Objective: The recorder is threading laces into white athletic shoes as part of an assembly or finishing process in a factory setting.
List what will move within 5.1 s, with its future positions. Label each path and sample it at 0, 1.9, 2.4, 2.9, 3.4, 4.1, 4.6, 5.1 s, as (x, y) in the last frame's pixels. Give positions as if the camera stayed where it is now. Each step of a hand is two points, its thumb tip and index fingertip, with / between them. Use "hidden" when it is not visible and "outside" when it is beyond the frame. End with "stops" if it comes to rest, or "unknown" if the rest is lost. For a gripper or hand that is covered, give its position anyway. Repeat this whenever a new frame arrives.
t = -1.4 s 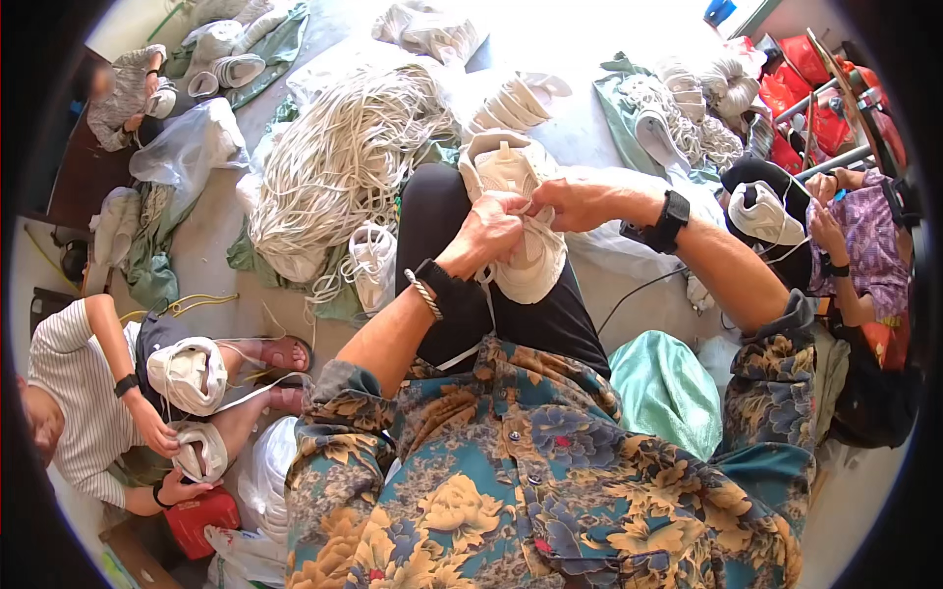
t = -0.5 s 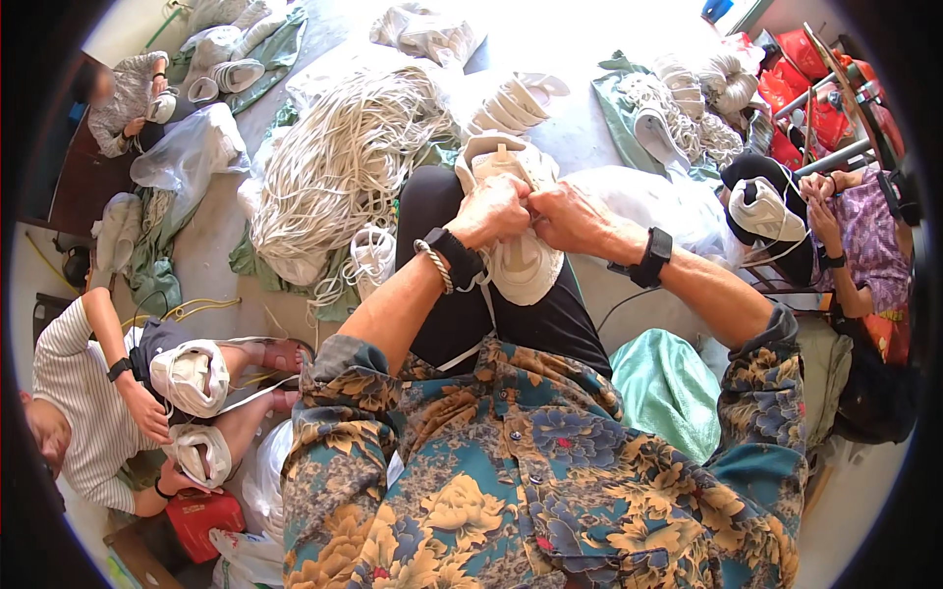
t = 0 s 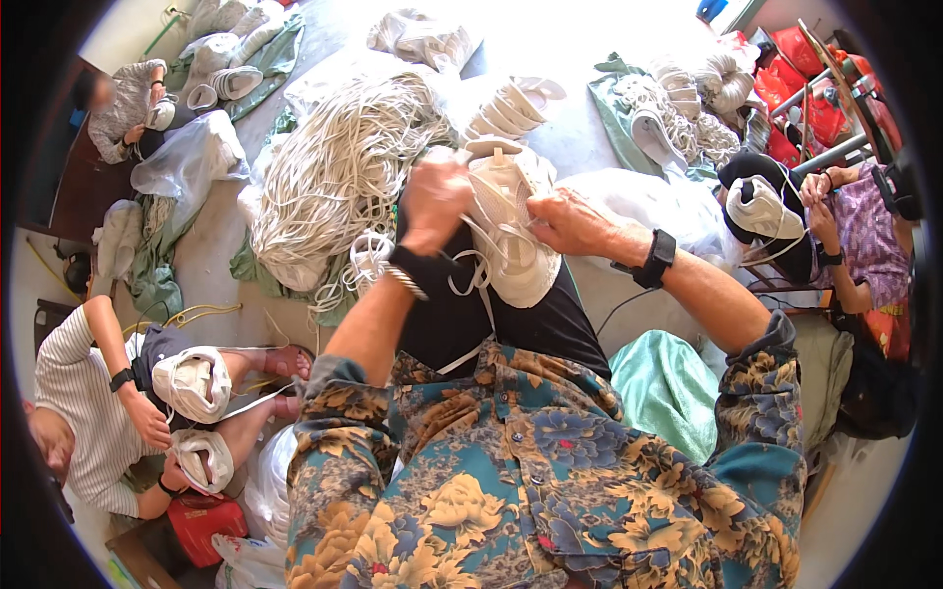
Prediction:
white athletic shoe: (511, 221) (519, 207) (514, 251) (514, 251) (507, 222) stops
white shoelace: (486, 236) (546, 173) (568, 129) (467, 184) (463, 144) (501, 182) stops
left hand: (462, 171)/(456, 175) (559, 319)/(563, 293) (575, 183)/(582, 188) (405, 126)/(424, 128) (555, 311)/(558, 299) (491, 233)/(494, 225) (487, 230)/(481, 228) (484, 235)/(483, 240)

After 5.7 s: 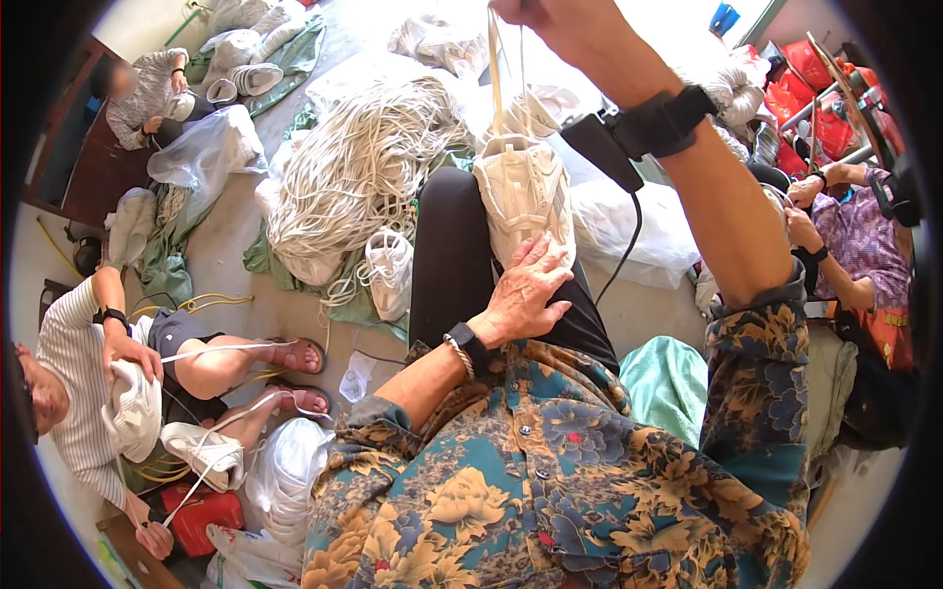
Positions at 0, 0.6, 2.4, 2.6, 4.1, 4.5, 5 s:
white athletic shoe: (525, 209) (535, 215) (535, 215) (535, 215) (523, 219) (530, 210) (533, 235)
white shoelace: (498, 118) (482, 120) (550, 215) (542, 216) (515, 223) (526, 215) (497, 237)
left hand: (565, 302)/(569, 276) (515, 187)/(508, 191) (261, 379)/(263, 385) (257, 382)/(258, 385) (484, 229)/(489, 233) (495, 216)/(491, 219) (482, 227)/(492, 209)
right hand: outside outside (868, 305)/(868, 302) (844, 341)/(844, 337) (552, 210)/(557, 226) (548, 200)/(558, 205) (502, 204)/(498, 185)

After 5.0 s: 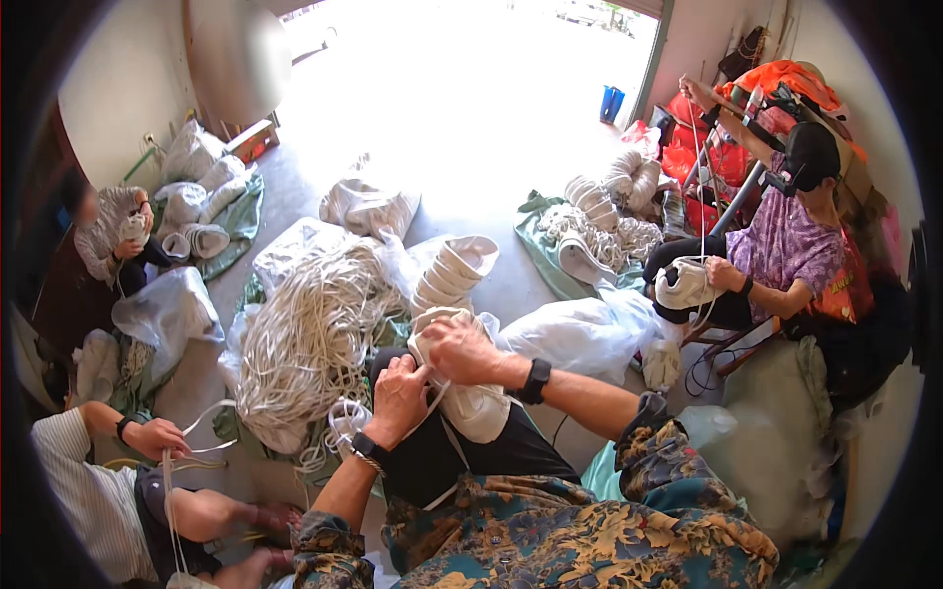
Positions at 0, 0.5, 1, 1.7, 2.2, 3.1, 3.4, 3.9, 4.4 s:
white shoelace: (439, 395) (430, 404) (447, 394) (468, 388) (457, 372) (403, 384) (451, 364) (414, 390) (447, 366)
left hand: (425, 389)/(429, 372) (421, 382)/(423, 376) (454, 380)/(451, 362) (476, 386)/(475, 391) (468, 365)/(475, 369) (314, 376)/(321, 378) (304, 395)/(310, 392) (215, 454)/(220, 456) (429, 385)/(426, 384)
right hand: (437, 365)/(431, 349) (430, 379)/(424, 366) (462, 368)/(460, 362) (465, 364)/(459, 358) (482, 364)/(462, 359) (468, 346)/(467, 354) (658, 198)/(651, 198) (465, 360)/(464, 357) (468, 344)/(469, 340)

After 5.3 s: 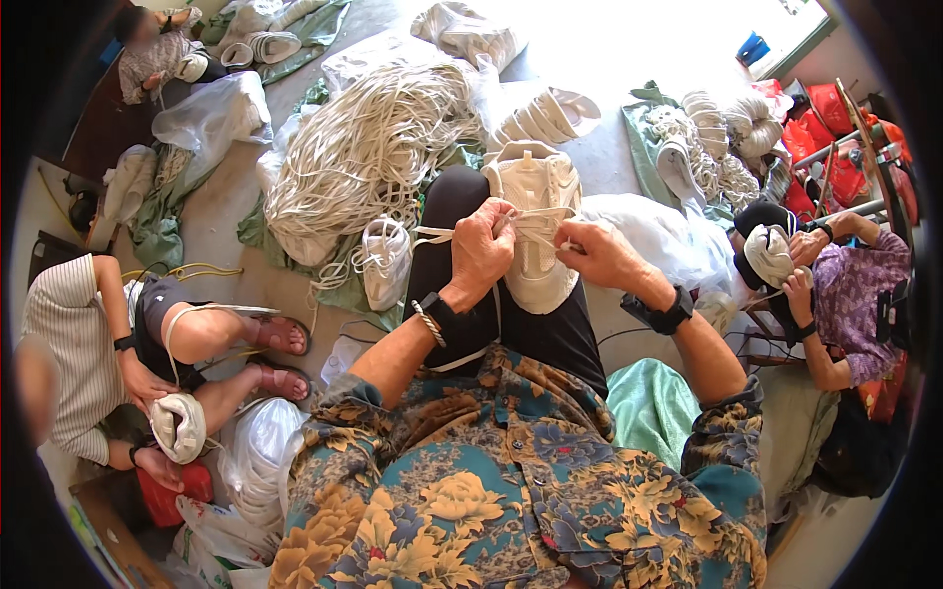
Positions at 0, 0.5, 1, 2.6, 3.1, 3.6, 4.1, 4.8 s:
white shoelace: (533, 222) (537, 221) (530, 217) (545, 215) (561, 230) (546, 233) (533, 227) (525, 224)
left hand: (509, 218)/(513, 213) (527, 224)/(522, 229) (493, 219)/(492, 215) (481, 195)/(488, 198) (492, 222)/(497, 239) (498, 215)/(497, 221) (501, 215)/(496, 220) (495, 216)/(498, 203)
right hand: (564, 251)/(561, 247) (559, 232)/(562, 225) (570, 208)/(569, 210) (782, 212)/(777, 199) (814, 333)/(815, 335) (753, 305)/(750, 297) (568, 213)/(561, 207) (558, 206)/(557, 199)

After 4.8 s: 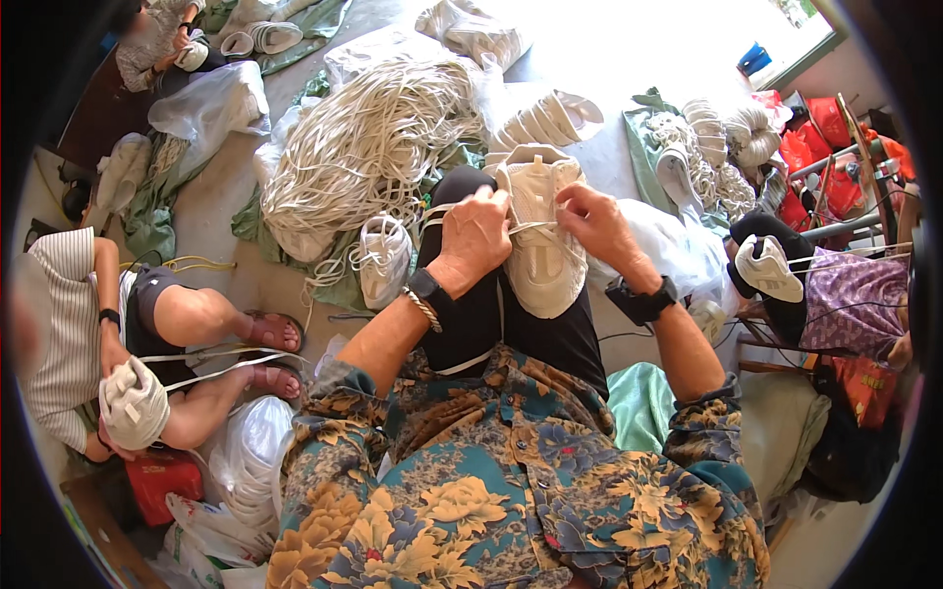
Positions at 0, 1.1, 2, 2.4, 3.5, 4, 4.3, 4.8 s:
white shoelace: (532, 225) (555, 211) (549, 199) (501, 210) (544, 208) (508, 217) (528, 213) (541, 209)
left hand: (502, 216)/(506, 204) (536, 202)/(540, 186) (560, 218)/(551, 222) (428, 180)/(421, 195) (390, 175)/(407, 171) (241, 265)/(248, 267) (510, 228)/(511, 222) (522, 211)/(522, 210)
right hand: (566, 209)/(565, 201) (612, 178)/(606, 174) (580, 211)/(571, 201) (570, 210)/(567, 204) (768, 164)/(763, 158) (659, 184)/(646, 186) (554, 210)/(552, 203) (558, 204)/(569, 203)

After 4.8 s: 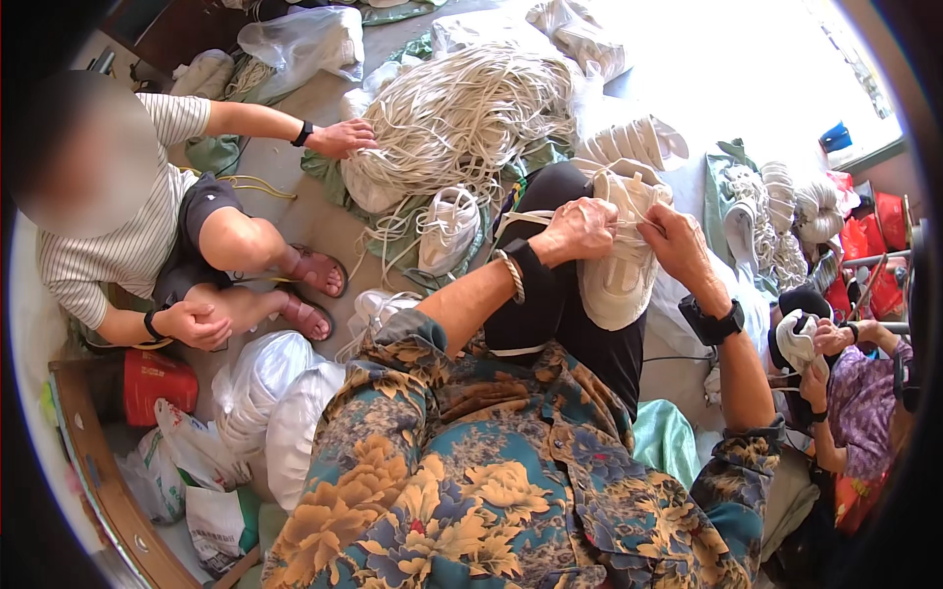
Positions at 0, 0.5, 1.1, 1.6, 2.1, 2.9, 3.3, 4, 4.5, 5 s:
white shoelace: (626, 224) (632, 224) (629, 226) (622, 225) (615, 218) (625, 225) (616, 214) (640, 250) (634, 260) (618, 232)
left hand: (608, 221)/(607, 219) (596, 214)/(597, 211) (610, 222)/(605, 218) (594, 215)/(581, 217) (584, 201)/(582, 197) (598, 218)/(598, 213) (576, 177)/(585, 169) (589, 219)/(584, 235) (593, 218)/(590, 216) (590, 214)/(584, 215)
right hand: (643, 224)/(652, 226) (679, 225)/(689, 234) (655, 244)/(650, 239) (643, 236)/(648, 235) (642, 228)/(643, 222) (647, 227)/(657, 229) (793, 276)/(787, 280) (811, 430)/(809, 425) (755, 350)/(753, 342) (651, 231)/(648, 224)

